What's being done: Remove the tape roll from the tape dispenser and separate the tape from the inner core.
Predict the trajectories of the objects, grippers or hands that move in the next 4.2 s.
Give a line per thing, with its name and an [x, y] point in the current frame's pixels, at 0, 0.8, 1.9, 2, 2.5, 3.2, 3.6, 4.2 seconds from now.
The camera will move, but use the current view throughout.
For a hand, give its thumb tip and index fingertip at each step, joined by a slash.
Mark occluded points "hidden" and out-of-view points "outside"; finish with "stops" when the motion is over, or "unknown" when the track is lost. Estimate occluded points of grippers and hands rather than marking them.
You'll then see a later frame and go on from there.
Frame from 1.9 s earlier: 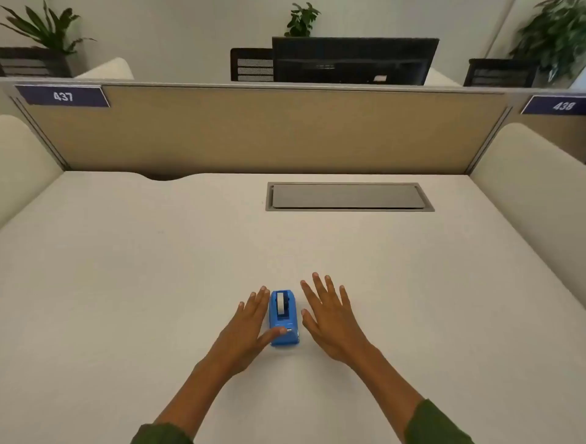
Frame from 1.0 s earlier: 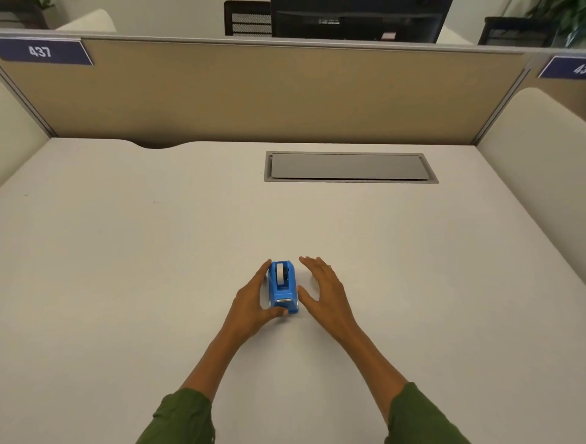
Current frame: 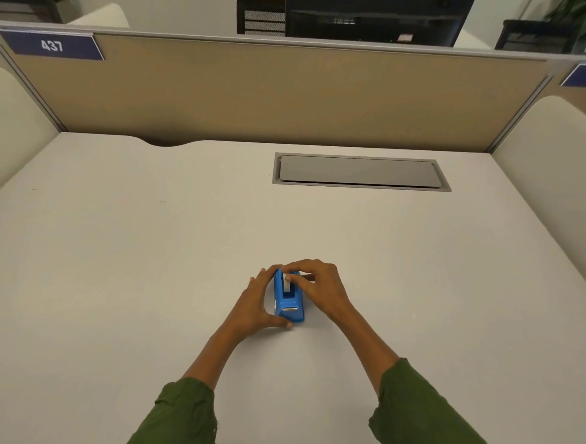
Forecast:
small white tape roll: [287, 283] [288, 271] [309, 251] [309, 253] [309, 250] [319, 260] [319, 257] [327, 255]
black plastic inner core: [293, 276] [294, 272] [317, 253] [317, 255] [316, 246] [324, 259] [327, 257] [332, 253]
left hand: [296, 324]/[279, 266] [295, 324]/[277, 265] [301, 256]/[301, 239] [302, 258]/[302, 239] [309, 259]/[299, 235] [315, 262]/[292, 233] [312, 258]/[298, 235] [332, 281]/[329, 235]
right hand: [287, 277]/[285, 267] [288, 282]/[286, 256] [322, 250]/[317, 237] [325, 252]/[321, 239] [325, 255]/[317, 233] [310, 280]/[309, 234] [317, 278]/[318, 238] [330, 268]/[330, 243]

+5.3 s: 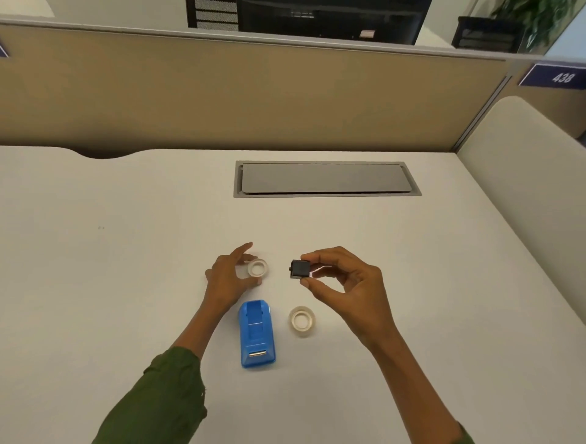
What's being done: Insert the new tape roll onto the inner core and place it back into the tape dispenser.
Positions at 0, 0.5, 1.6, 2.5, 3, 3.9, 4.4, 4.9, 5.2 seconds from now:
black plastic inner core: [299, 269] [280, 281] [275, 313] [287, 332] [288, 334] [274, 333] [254, 321] [248, 320] [248, 318]
larger clear tape roll: [302, 320] [302, 320] [309, 308] [298, 331] [300, 334] [283, 336] [260, 322] [253, 318] [253, 318]
left hand: [263, 276]/[251, 246] [274, 304]/[272, 273] [272, 330]/[267, 304] [279, 341]/[281, 312] [282, 348]/[285, 316] [266, 343]/[268, 312] [250, 334]/[253, 311] [242, 331]/[236, 301] [245, 327]/[240, 302]
right hand: [302, 280]/[303, 258] [283, 292]/[281, 269] [301, 333]/[311, 285] [300, 349]/[293, 292] [295, 369]/[289, 315] [295, 350]/[287, 321] [269, 329]/[262, 307] [255, 330]/[260, 313] [252, 328]/[258, 309]

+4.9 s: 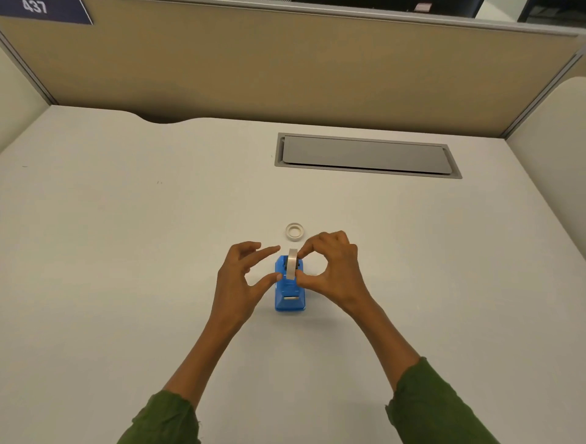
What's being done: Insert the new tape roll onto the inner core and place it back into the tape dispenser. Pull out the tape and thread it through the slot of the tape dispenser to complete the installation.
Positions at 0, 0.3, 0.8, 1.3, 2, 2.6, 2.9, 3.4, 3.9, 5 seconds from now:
left hand: [281, 273]/[278, 247] [282, 272]/[279, 251] [285, 275]/[276, 251] [281, 276]/[275, 252] [284, 279]/[281, 250] [291, 278]/[284, 251] [293, 271]/[283, 249] [292, 275]/[286, 252] [294, 273]/[285, 245] [293, 278]/[283, 251]
right hand: [293, 273]/[298, 260] [288, 275]/[294, 260] [290, 273]/[294, 261] [298, 275]/[298, 252] [287, 283]/[289, 255] [290, 260]/[290, 254] [289, 258]/[289, 251] [288, 261]/[290, 252] [293, 249]/[292, 247] [291, 263]/[291, 252]

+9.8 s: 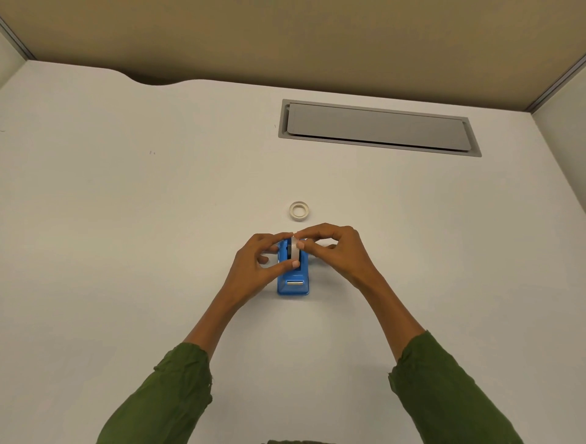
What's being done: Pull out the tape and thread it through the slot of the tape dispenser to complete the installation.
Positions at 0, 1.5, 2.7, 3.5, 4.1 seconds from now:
left hand: [297, 259]/[289, 232] [299, 294]/[290, 235] [300, 292]/[291, 236] [299, 292]/[288, 236] [299, 303]/[288, 234]
right hand: [297, 244]/[297, 235] [298, 268]/[301, 266] [301, 283]/[303, 283] [301, 288]/[300, 288] [303, 292]/[311, 289]

